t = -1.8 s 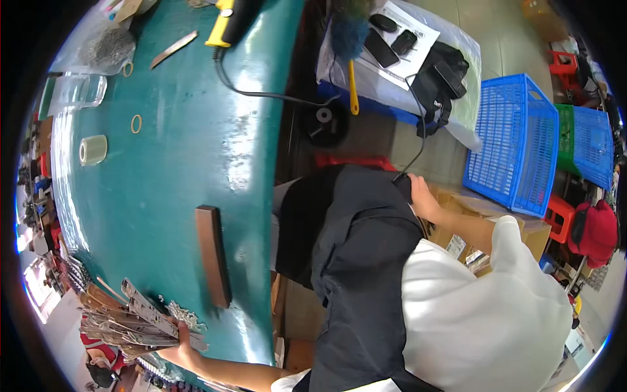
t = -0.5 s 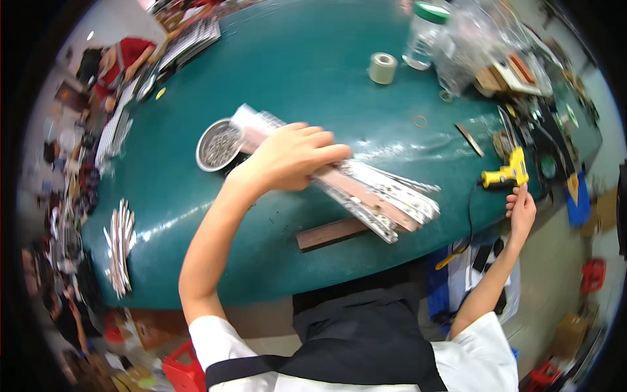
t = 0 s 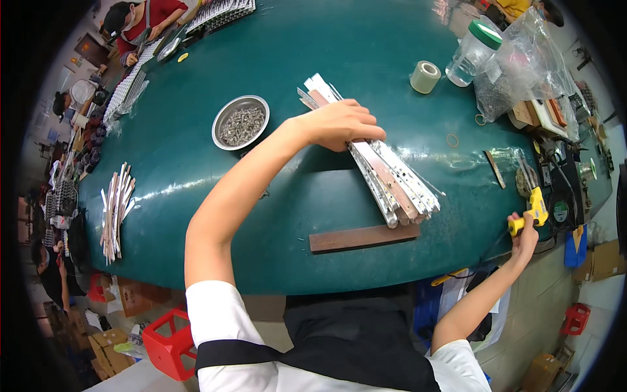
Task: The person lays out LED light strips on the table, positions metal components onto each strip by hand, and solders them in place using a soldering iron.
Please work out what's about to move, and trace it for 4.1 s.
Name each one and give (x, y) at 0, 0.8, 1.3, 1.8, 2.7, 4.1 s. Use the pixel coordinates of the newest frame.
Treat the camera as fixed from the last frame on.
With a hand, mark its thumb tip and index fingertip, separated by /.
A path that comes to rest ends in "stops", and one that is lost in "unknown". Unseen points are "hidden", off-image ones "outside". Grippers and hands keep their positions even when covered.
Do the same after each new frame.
yellow soldering gun: (535, 204) (573, 309) (560, 280) (556, 264) (451, 228) (456, 221)
bundle of LED strips: (370, 157) (435, 182) (437, 183) (449, 189) (429, 171) (429, 171)
left hand: (351, 142)/(378, 140) (411, 156)/(449, 158) (421, 195)/(436, 195) (433, 163)/(450, 162) (327, 242)/(348, 231) (346, 216)/(367, 207)
right hand: (527, 211)/(520, 214) (561, 315)/(578, 296) (550, 303)/(564, 265) (547, 288)/(558, 245) (454, 257)/(444, 220) (457, 266)/(445, 226)

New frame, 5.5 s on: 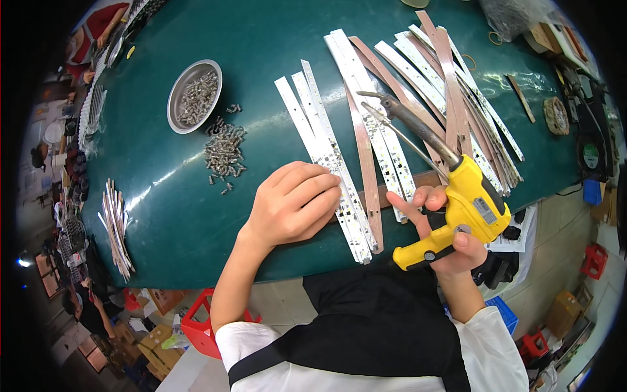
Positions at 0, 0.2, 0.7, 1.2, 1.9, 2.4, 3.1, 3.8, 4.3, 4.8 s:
yellow soldering gun: (470, 194) (480, 197) (506, 198) (504, 192) (496, 199) (492, 194) (541, 242) (535, 285) (558, 336) hidden
left hand: (329, 197)/(341, 186) (342, 194)/(355, 171) (352, 167)/(372, 151) (360, 179)/(385, 169) (359, 203)/(379, 167) (369, 207)/(366, 154) (337, 228)/(333, 174) (268, 134)/(268, 105) (283, 184)/(286, 156) (339, 228)/(329, 170)
right hand: (459, 244)/(444, 175) (468, 245)/(456, 175) (498, 252)/(485, 187) (491, 232)/(488, 164) (492, 248)/(477, 189) (485, 241)/(467, 181) (524, 275)/(523, 208) (526, 296)/(537, 268) (555, 331)/(570, 303) unknown

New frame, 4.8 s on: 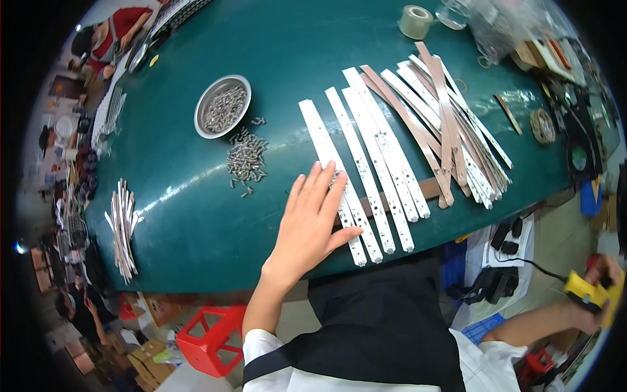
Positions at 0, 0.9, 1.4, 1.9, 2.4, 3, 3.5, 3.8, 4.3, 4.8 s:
yellow soldering gun: (602, 292) (487, 202) (493, 209) (493, 222) (500, 215) (507, 216) (448, 225) (443, 222) (432, 226) (424, 234)
small metal component: hidden hidden hidden hidden hidden (247, 195) (321, 189) (337, 179) (332, 190) (331, 189)
left hand: (350, 226)/(343, 174) (409, 209)/(413, 164) (410, 214)/(407, 163) (412, 227)/(413, 179) (416, 221)/(416, 185) (245, 199)/(239, 188) (313, 191)/(311, 185) (329, 187)/(328, 178) (323, 190)/(321, 186) (324, 192)/(323, 187)

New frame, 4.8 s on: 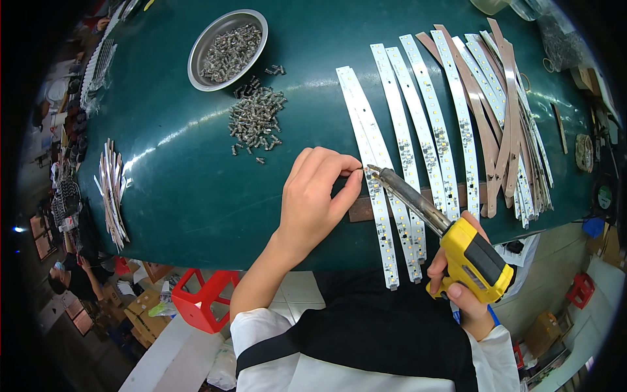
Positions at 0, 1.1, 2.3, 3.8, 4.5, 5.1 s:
yellow soldering gun: (466, 253) (452, 262) (497, 255) (520, 253) (504, 260) (494, 257)
small metal component: (362, 169) (361, 170) (362, 172) (334, 151) stops
small metal component: hidden hidden hidden (235, 143) (387, 167) (385, 166)
left hand: (353, 173)/(354, 167) (353, 173)/(353, 165) (354, 174)/(353, 165) (241, 148)/(236, 145) (375, 177)/(380, 163) (375, 171)/(380, 165)
right hand: (449, 288)/(459, 211) (440, 284)/(447, 225) (471, 289)/(497, 206) (496, 281)/(522, 205) (484, 292)/(505, 210) (473, 289)/(490, 211)

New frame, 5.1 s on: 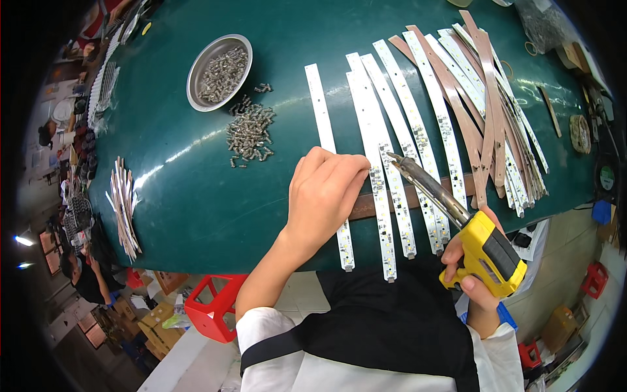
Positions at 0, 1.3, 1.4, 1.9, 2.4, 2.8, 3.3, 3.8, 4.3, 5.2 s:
yellow soldering gun: (485, 247) (466, 245) (467, 245) (509, 250) (518, 247) (523, 241) (529, 234) (527, 240) (519, 241) (495, 225)
white LED strip: (330, 165) (330, 165) (330, 165) (330, 165) (359, 171) (363, 161) (150, 180) (166, 180) stops
white LED strip: (376, 176) (376, 176) (376, 176) (376, 176) (376, 176) (388, 174) (158, 187) (171, 192) stops
small metal component: (319, 157) (319, 157) (319, 157) (319, 157) (348, 162) (351, 156) hidden hidden hidden hidden
small metal component: hidden hidden hidden hidden hidden hidden hidden (244, 163) (257, 172) (382, 137)
left hand: (361, 173)/(364, 166) (359, 173)/(362, 165) (359, 173)/(362, 165) (338, 197)/(318, 197) (391, 253)/(394, 239) (410, 245)/(409, 232) (184, 223)/(186, 222) (240, 167)/(235, 160) (259, 173)/(251, 173) (372, 142)/(376, 133)
right hand: (463, 281)/(479, 201) (450, 273)/(456, 208) (451, 274)/(457, 208) (483, 280)/(508, 198) (494, 278)/(518, 194) (498, 272)/(523, 192) (504, 264)/(522, 190) (501, 269)/(525, 194) (495, 268)/(516, 191) (477, 256)/(487, 181)

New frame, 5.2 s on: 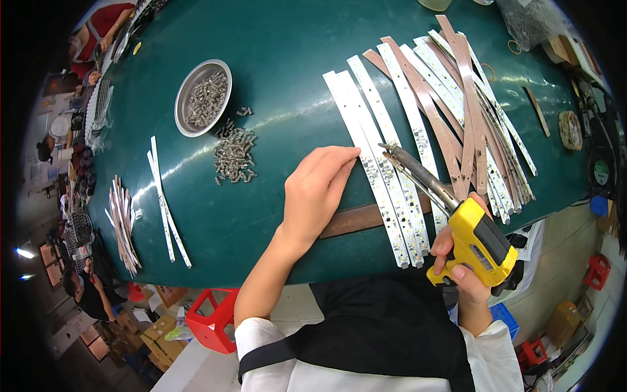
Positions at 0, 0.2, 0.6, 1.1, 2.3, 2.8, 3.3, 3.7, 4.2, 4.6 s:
yellow soldering gun: (475, 235) (475, 236) (472, 234) (471, 235) (459, 245) (448, 238) (468, 245) (501, 243) (516, 226) (514, 224)
white LED strip: (370, 169) (370, 169) (370, 169) (370, 169) (370, 169) (370, 169) (370, 169) (360, 175) (170, 165) (157, 204)
small metal component: (359, 154) (361, 157) (360, 160) (362, 161) (345, 172) (348, 173) (349, 172) (348, 173) (157, 150) hidden
left hand: (349, 160)/(353, 150) (351, 161)/(353, 153) (351, 162)/(353, 156) (353, 165)/(355, 157) (340, 183)/(337, 170) (341, 177)/(340, 172) (343, 177)/(340, 173) (395, 266)/(416, 242) (221, 233)/(223, 223) (174, 240)/(179, 223)
right hand: (456, 268)/(468, 191) (455, 267)/(466, 191) (450, 268)/(465, 189) (449, 270)/(466, 189) (440, 279)/(449, 202) (431, 271)/(434, 200) (445, 277)/(458, 198) (476, 274)/(497, 196) (493, 256)/(491, 210) (490, 255)/(495, 194)

